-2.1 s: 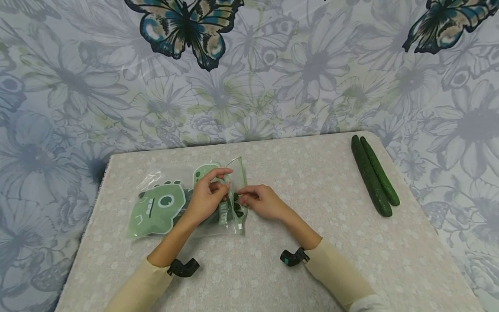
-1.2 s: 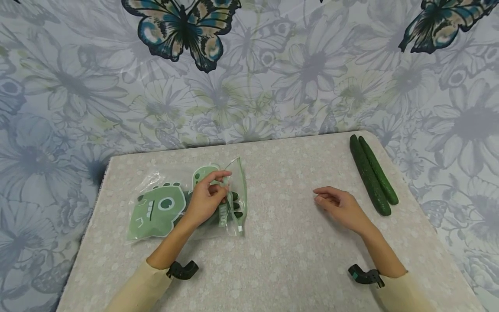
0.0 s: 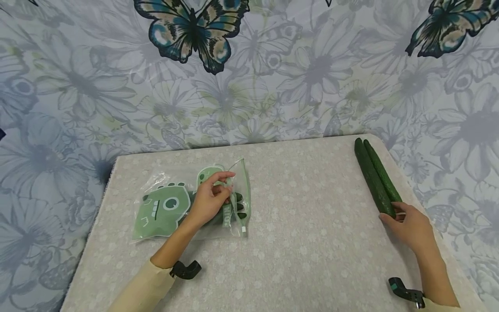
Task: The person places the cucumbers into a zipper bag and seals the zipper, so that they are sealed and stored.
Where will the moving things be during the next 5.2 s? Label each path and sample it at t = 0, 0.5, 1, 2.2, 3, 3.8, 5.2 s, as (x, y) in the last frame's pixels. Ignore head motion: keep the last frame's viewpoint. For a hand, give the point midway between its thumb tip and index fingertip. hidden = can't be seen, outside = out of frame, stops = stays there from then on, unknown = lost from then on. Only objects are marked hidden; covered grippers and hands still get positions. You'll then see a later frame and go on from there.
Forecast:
dark green cucumber: (373, 179) (376, 177) (388, 170) (343, 177) (293, 179) (249, 180) (203, 183)
right hand: (380, 209) (385, 201) (405, 189) (381, 183) (330, 173) (281, 171) (235, 178)

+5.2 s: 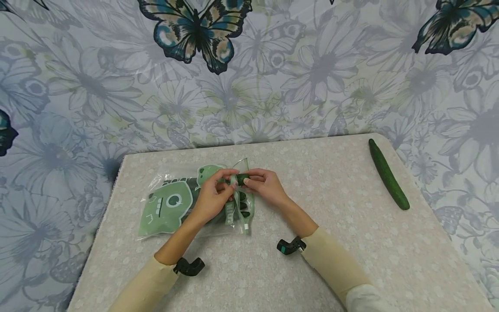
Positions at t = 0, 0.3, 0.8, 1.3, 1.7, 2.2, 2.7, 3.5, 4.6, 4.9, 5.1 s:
slimmer green cucumber: (388, 175) (388, 175) (388, 175) (388, 175) (388, 175) (387, 174) (388, 174) (398, 168) (349, 176) (332, 177) (318, 177)
right hand: (239, 177) (238, 182) (239, 184) (278, 185) (333, 190) (389, 192) (396, 199) (408, 185) (377, 188) (362, 187) (349, 185)

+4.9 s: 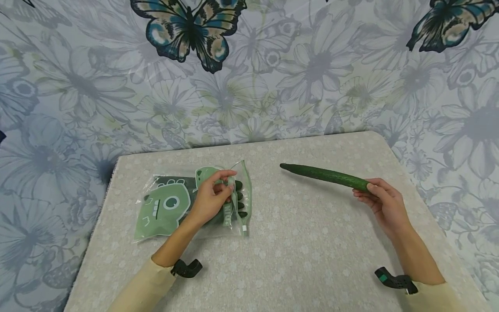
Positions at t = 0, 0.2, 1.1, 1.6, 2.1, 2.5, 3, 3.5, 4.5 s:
slimmer green cucumber: (329, 175) (315, 176) (255, 176) (225, 176) (211, 173) (210, 173) (202, 173) stops
left hand: (230, 180) (229, 180) (228, 179) (227, 179) (221, 177) (222, 176) (224, 176) (230, 181) (230, 219)
right hand: (358, 185) (346, 183) (285, 178) (255, 177) (236, 173) (235, 174) (233, 175) (257, 183) (252, 222)

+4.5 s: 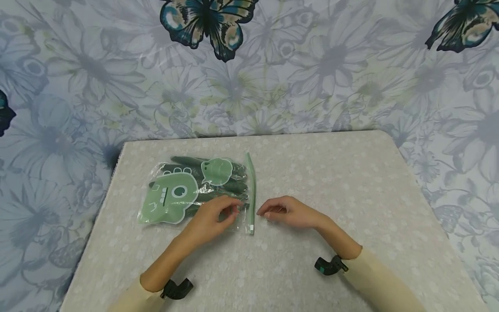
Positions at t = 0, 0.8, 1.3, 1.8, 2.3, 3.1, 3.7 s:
left hand: (235, 210) (232, 227) (231, 222) (233, 211) (229, 207) stops
right hand: (256, 214) (244, 226) (241, 217) (240, 209) (245, 198) (250, 181) (249, 167)

